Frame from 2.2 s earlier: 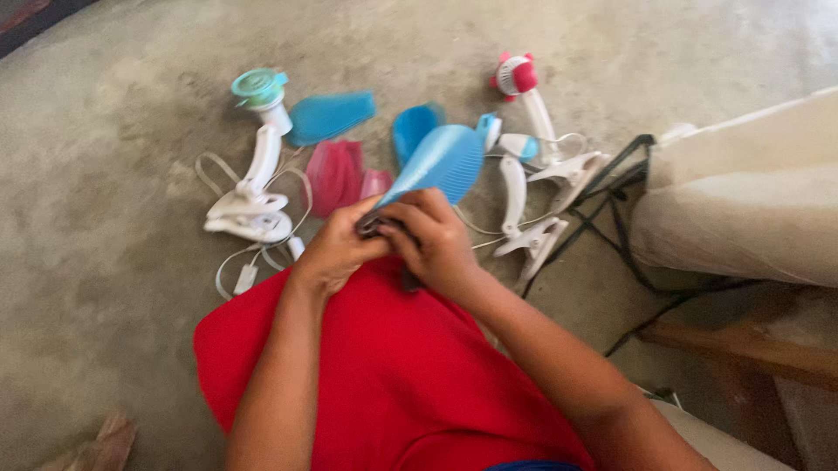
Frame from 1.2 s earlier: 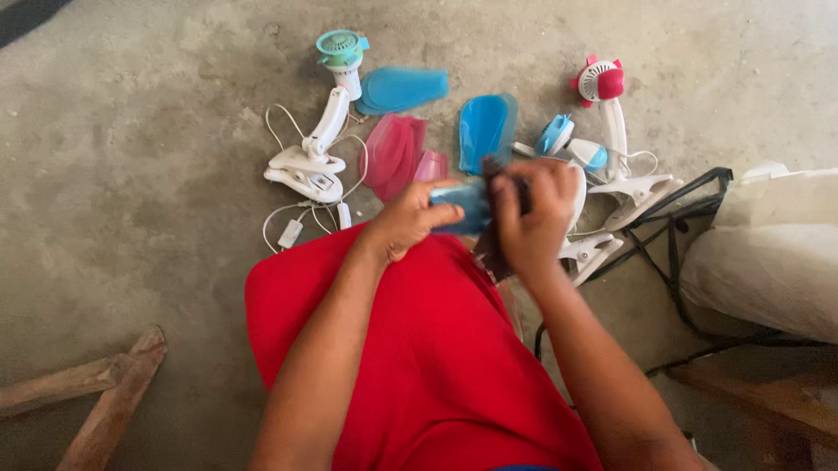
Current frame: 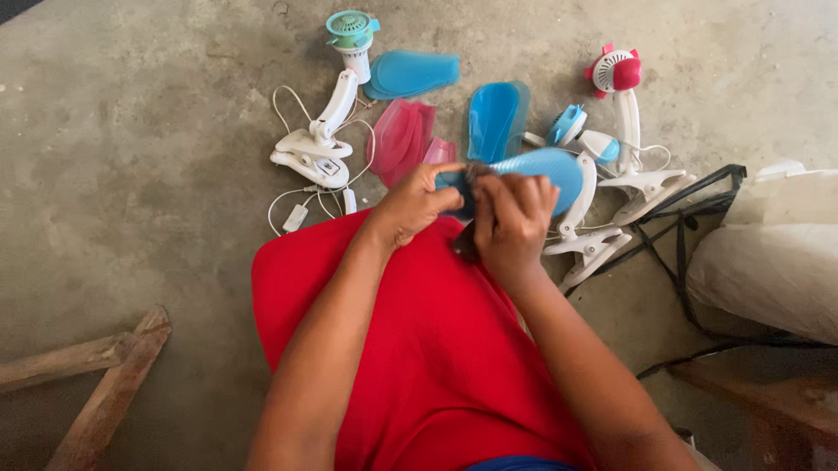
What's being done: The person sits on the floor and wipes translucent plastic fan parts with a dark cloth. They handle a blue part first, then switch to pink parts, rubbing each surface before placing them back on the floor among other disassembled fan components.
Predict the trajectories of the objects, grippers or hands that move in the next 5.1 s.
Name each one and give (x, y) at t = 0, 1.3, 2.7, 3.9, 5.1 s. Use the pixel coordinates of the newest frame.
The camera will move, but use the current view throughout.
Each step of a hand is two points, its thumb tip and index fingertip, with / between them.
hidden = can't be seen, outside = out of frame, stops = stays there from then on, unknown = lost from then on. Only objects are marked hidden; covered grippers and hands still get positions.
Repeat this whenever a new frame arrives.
dark brown cloth: (474, 209) (491, 215) (472, 197) (504, 216) (490, 221)
translucent blue fan blade: (517, 184) (490, 196) (504, 171) (478, 212) (466, 236)
left hand: (464, 197)/(486, 181) (470, 201)/(495, 170) (462, 197)/(492, 168) (469, 221)/(498, 159) (481, 215)/(500, 171)
right hand: (483, 191)/(485, 182) (505, 176)/(503, 165) (479, 197)/(473, 189) (501, 169)/(494, 150) (482, 192)/(480, 184)

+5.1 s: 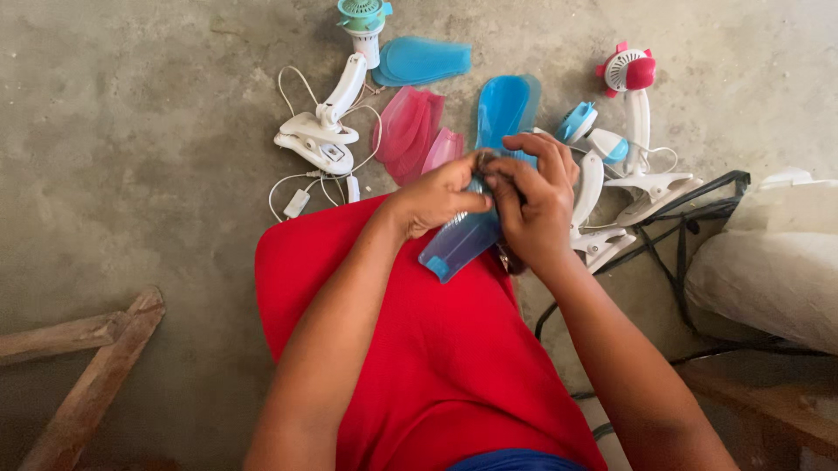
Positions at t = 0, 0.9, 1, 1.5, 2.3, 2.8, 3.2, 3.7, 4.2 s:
dark brown cloth: (503, 209) (535, 174) (543, 163) (498, 149) (489, 149) (494, 163) (508, 177) (496, 196) (499, 216)
translucent blue fan blade: (474, 225) (485, 199) (485, 179) (487, 192) (481, 199) (479, 155) (474, 168) (458, 152) (508, 126)
left hand: (490, 205)/(510, 161) (493, 184)/(495, 142) (482, 166)/(472, 120) (496, 169)/(495, 135) (487, 181)/(498, 143) (471, 135)/(490, 108) (458, 137)/(469, 116) (450, 143)/(436, 97) (452, 135)/(433, 110)
right hand: (496, 179)/(495, 171) (543, 115)/(544, 111) (556, 123)/(556, 119) (502, 152)/(501, 143) (492, 150)/(494, 142) (497, 169)/(500, 162) (509, 187)/(509, 178) (486, 196)/(494, 188) (514, 166)/(519, 170)

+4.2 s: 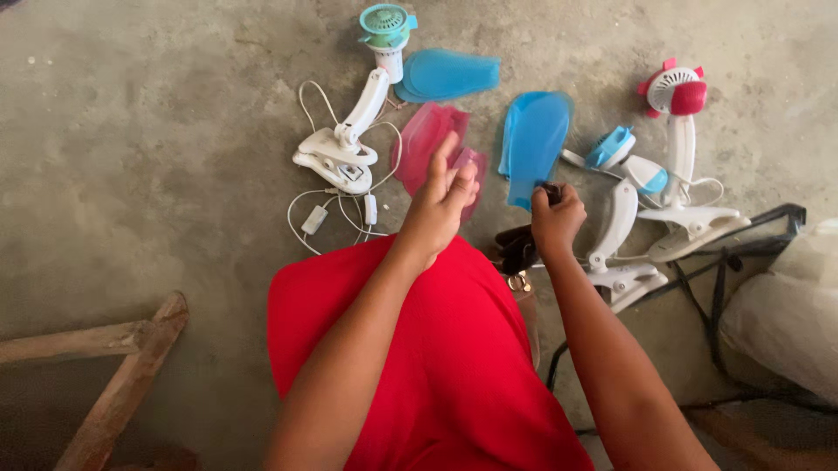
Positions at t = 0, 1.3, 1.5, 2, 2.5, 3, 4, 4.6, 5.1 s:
dark brown cloth: (521, 241) (523, 230) (517, 231) (523, 228) (527, 207) (523, 223) (544, 199) (532, 198) (540, 209)
translucent blue fan blade: (537, 147) (531, 128) (531, 128) (531, 128) (531, 128) (531, 128) (547, 110) (578, 113) (569, 105)
stack of blue fan blades: (532, 137) (532, 137) (532, 137) (532, 137) (532, 137) (532, 137) (541, 113) (570, 117) (570, 108)
left hand: (468, 170)/(451, 138) (403, 224)/(395, 220) (425, 199)/(404, 209) (422, 221)/(412, 218) (419, 219)/(408, 211) (423, 223)/(412, 211) (423, 227)/(414, 215) (420, 225)/(411, 211) (428, 225)/(419, 213)
right hand: (540, 189)/(547, 193) (522, 184)/(522, 175) (509, 192)/(506, 182) (462, 218)/(445, 197) (469, 188)/(479, 180) (515, 160)/(553, 163) (487, 180)/(482, 149) (519, 172)/(526, 136) (484, 186)/(502, 181)

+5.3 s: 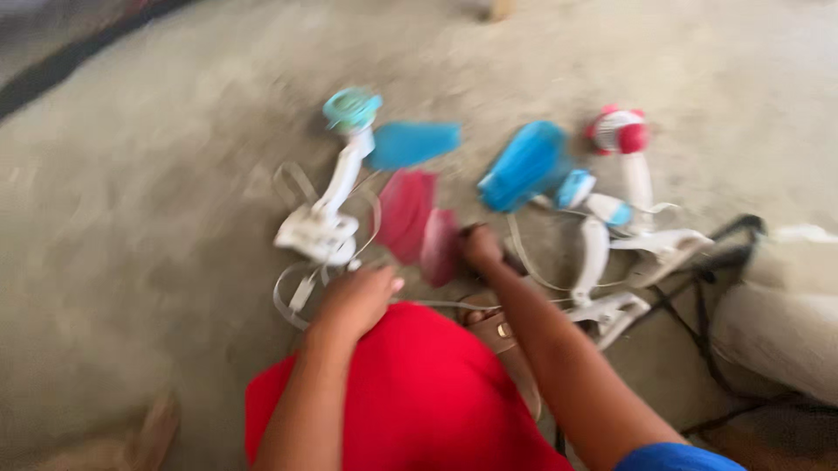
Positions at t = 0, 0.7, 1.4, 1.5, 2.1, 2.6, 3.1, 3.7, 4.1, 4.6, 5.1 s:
dark brown cloth: (505, 259) (522, 246) (519, 228) (517, 229) (519, 230) (558, 251) (574, 310) (531, 302) (505, 285) (514, 311) (550, 364)
translucent pink fan blade: (439, 246) (478, 223) (514, 216) (512, 216) (483, 234) (459, 345) (497, 432) (469, 337) (462, 362) (458, 379) (421, 356)
left hand: (398, 284)/(387, 286) (370, 212)/(352, 210) (337, 243)/(313, 244) (340, 239)/(315, 238) (408, 252)/(395, 234) (464, 229)/(469, 238) (516, 266)/(523, 275) (481, 263)/(475, 231) (476, 255)/(486, 230) (485, 256)/(500, 250) (438, 232)/(452, 215)
right hand: (454, 237)/(462, 232) (482, 212)/(488, 212) (495, 220)/(507, 211) (496, 224)/(508, 219) (493, 218)/(501, 210) (618, 191)/(570, 195) (582, 329)/(560, 263) (522, 294)/(544, 286) (503, 270)/(508, 257) (505, 279)/(506, 261) (537, 340)/(534, 322)

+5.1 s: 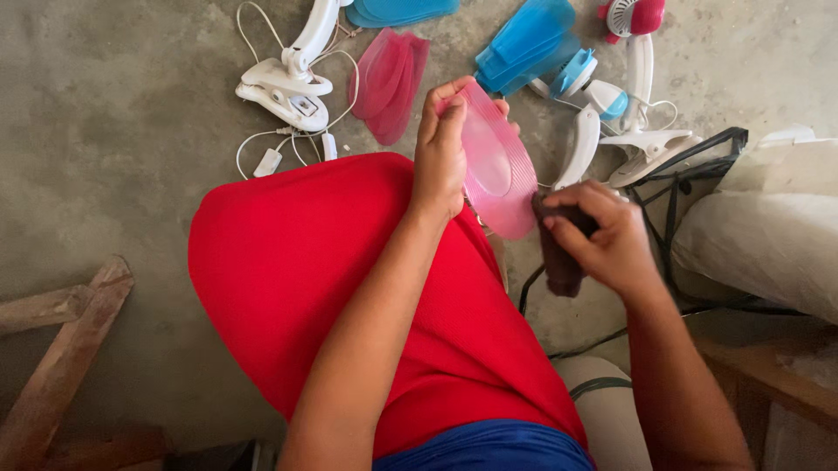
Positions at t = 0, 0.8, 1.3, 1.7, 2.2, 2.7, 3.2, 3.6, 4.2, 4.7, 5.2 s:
dark brown cloth: (560, 243) (530, 243) (534, 205) (530, 230) (531, 262) (529, 270) (513, 248) (530, 257) (525, 207) (534, 240) (546, 245)
translucent pink fan blade: (495, 161) (493, 169) (500, 206) (494, 171) (496, 167) (494, 173) (496, 183) (495, 175) (515, 149) (511, 151) (499, 140)
left hand: (458, 96)/(473, 80) (457, 89)/(496, 82) (505, 113)/(536, 118) (469, 94)/(505, 95) (445, 85)/(516, 94) (449, 86)/(515, 112) (468, 90)/(525, 124) (452, 82)/(513, 108) (484, 100)/(553, 127) (479, 97)/(552, 124) (446, 86)/(535, 108)
right hand: (549, 220)/(549, 202) (535, 216)/(533, 198) (533, 163)/(534, 147) (531, 190)/(530, 174) (522, 229)/(524, 214) (528, 240)/(532, 227) (509, 210)/(514, 196) (528, 226)/(534, 213) (532, 174)/(539, 166) (548, 199)/(558, 195) (563, 213)/(572, 207)

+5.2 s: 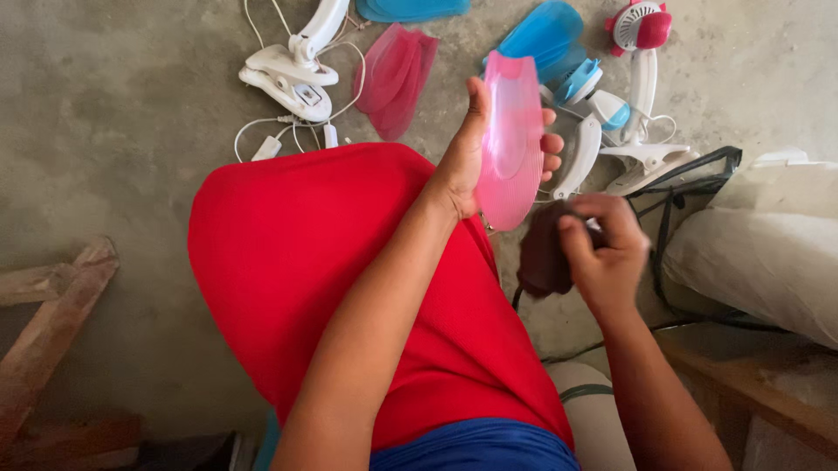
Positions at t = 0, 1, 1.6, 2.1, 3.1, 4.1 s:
dark brown cloth: (550, 249) (538, 254) (528, 247) (516, 220) (505, 267) (512, 252)
translucent pink fan blade: (511, 141) (511, 141) (498, 136) (510, 141) (496, 126) (492, 121)
left hand: (463, 83)/(547, 112) (460, 86)/(545, 117) (441, 82)/(531, 111) (452, 87)/(546, 118) (431, 82)/(529, 90) (420, 83)/(525, 82)
right hand: (568, 217)/(577, 212) (545, 220)/(555, 209) (537, 211)/(545, 203) (515, 187)/(522, 177) (500, 226)/(499, 213) (518, 225)/(525, 212)

